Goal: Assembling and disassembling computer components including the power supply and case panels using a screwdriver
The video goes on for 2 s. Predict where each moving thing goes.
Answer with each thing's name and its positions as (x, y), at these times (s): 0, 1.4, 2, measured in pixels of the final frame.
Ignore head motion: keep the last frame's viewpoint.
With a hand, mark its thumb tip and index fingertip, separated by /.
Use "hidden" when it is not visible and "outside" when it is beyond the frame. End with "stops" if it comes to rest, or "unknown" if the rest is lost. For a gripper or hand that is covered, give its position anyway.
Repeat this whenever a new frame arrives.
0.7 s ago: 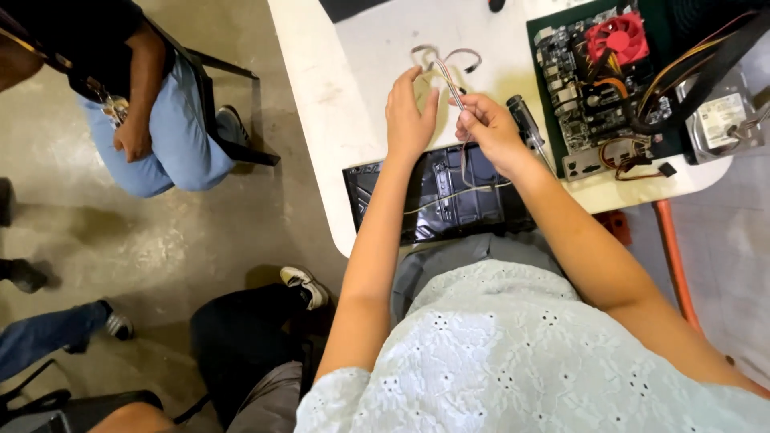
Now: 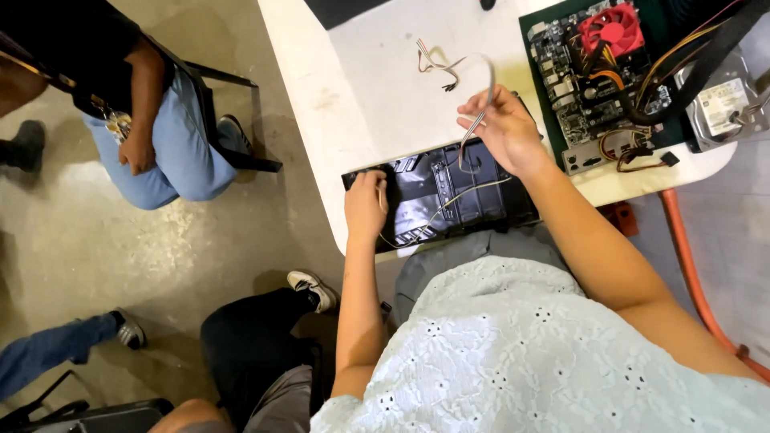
gray ribbon cable with connectors: (490, 84) (491, 91) (506, 79)
thin yellow-green wire: (403, 243) (371, 220) (373, 217)
left hand: (383, 180)/(384, 176) (444, 170)/(444, 168) (446, 177)/(444, 159)
right hand: (485, 100)/(482, 102) (488, 112)/(483, 111) (507, 104)/(499, 104)

